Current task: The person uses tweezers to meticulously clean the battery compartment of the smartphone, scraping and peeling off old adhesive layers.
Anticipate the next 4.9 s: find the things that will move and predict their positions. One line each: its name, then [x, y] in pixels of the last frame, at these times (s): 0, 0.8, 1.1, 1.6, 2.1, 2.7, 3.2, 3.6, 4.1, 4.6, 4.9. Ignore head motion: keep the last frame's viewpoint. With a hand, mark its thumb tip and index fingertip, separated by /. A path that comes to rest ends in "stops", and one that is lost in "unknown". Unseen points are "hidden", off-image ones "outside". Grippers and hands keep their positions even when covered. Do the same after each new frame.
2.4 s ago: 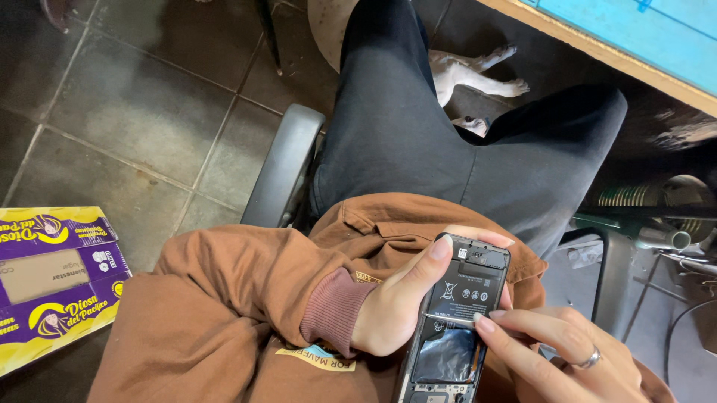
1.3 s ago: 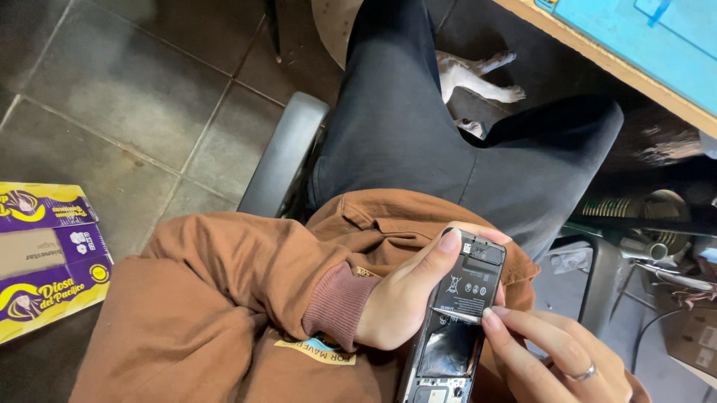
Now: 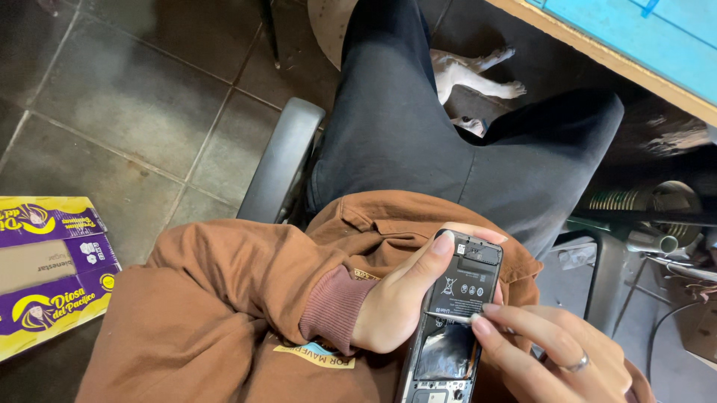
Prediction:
right hand: [514, 318]/[475, 314] [496, 335]/[472, 310] [507, 326]/[471, 317] [510, 332]/[477, 313] [516, 320]/[483, 309] [504, 316]/[481, 308] [515, 321]/[487, 308] [495, 321]/[477, 315] [487, 315]/[476, 311] [489, 315]/[476, 304] [493, 332]/[478, 317]

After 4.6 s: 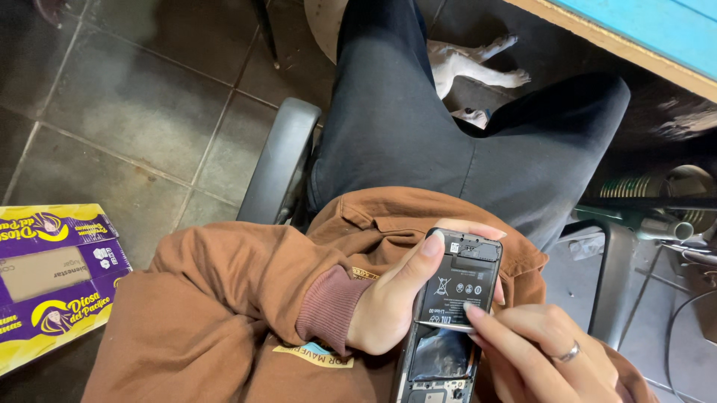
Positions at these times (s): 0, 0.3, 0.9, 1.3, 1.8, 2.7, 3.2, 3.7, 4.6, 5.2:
right hand: [485, 313]/[471, 303] [488, 331]/[473, 315] [497, 334]/[481, 312] [502, 331]/[480, 308] [506, 331]/[476, 310] [477, 318]/[470, 313] [492, 335]/[477, 323] [488, 321]/[474, 327] [500, 338]/[477, 309] [520, 344]/[479, 309]

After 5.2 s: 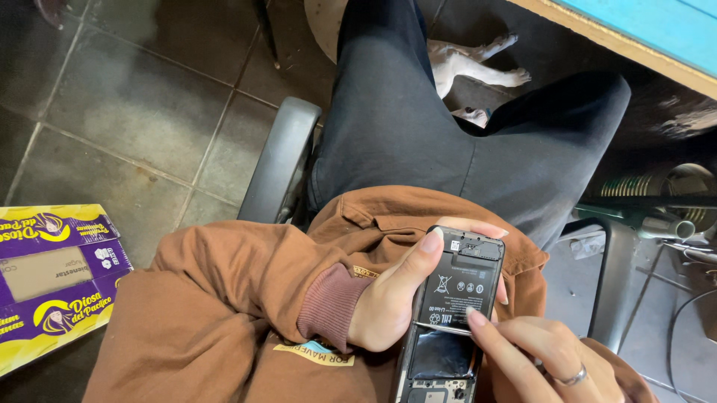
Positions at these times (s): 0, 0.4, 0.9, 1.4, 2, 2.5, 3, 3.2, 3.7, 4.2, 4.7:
right hand: [519, 342]/[478, 307] [508, 337]/[476, 308] [493, 320]/[468, 305] [500, 338]/[468, 323] [488, 341]/[469, 329] [491, 348]/[461, 323] [501, 359]/[472, 323] [480, 333]/[467, 313] [486, 325]/[471, 309] [487, 325]/[470, 315] [502, 334]/[471, 314]

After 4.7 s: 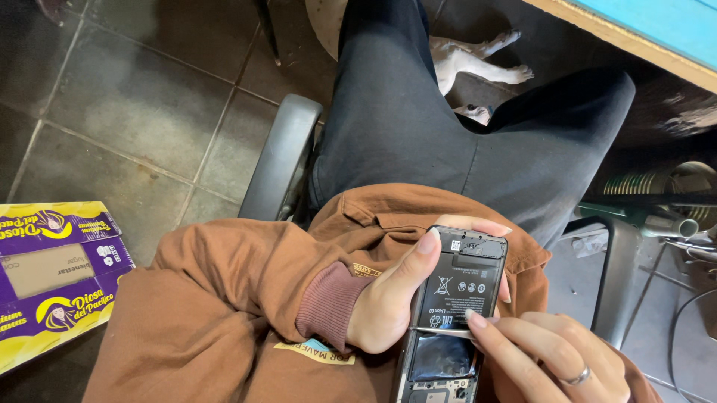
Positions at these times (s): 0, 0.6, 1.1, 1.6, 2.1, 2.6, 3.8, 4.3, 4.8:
right hand: [506, 333]/[474, 313] [503, 349]/[481, 315] [509, 335]/[481, 319] [496, 338]/[478, 321] [499, 339]/[477, 318] [506, 328]/[481, 314] [504, 339]/[471, 327] [507, 346]/[473, 330] [503, 341]/[466, 328]

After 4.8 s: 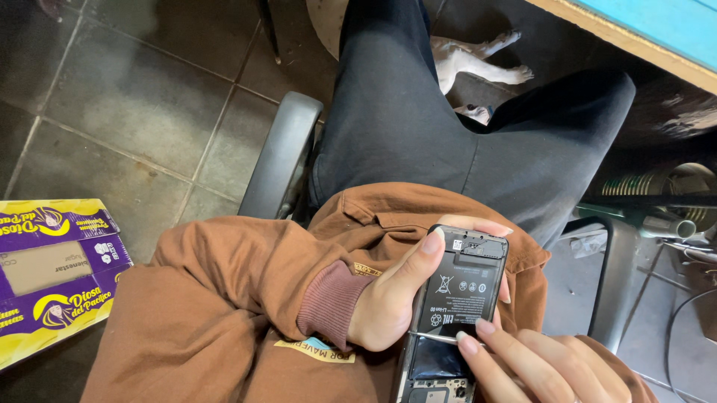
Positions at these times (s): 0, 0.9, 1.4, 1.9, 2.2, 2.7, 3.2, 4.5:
opened smartphone with exposed battery: [451, 317] [433, 323] [369, 339] [367, 329] [368, 329] [372, 326] [402, 304] [437, 313]
metal tweezers: [451, 339] [511, 299] [446, 236] [435, 219] [432, 220] [436, 232] [516, 211] [446, 334]
left hand: [435, 236]/[502, 241] [412, 236]/[474, 240] [323, 268]/[382, 256] [320, 256]/[372, 247] [323, 256]/[374, 249] [328, 250]/[379, 244] [368, 212]/[426, 215] [424, 216]/[486, 229]
right hand: [504, 341]/[467, 328] [519, 307]/[504, 286] [451, 237]/[441, 232] [434, 217]/[426, 217] [427, 215]/[420, 219] [423, 224]/[412, 220] [479, 197]/[484, 185] [467, 349]/[458, 341]

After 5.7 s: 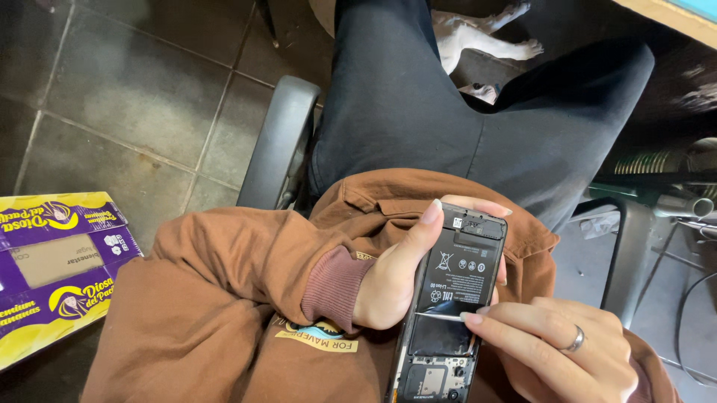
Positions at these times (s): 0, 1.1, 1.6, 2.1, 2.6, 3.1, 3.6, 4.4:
metal tweezers: [454, 318] [443, 329] [444, 309] [444, 310] [445, 309] [443, 311] stops
right hand: [495, 326]/[466, 315] [489, 321]/[451, 312] [465, 298]/[456, 302] [466, 299]/[453, 302] [466, 299]/[455, 304] [467, 304]/[456, 306] stops

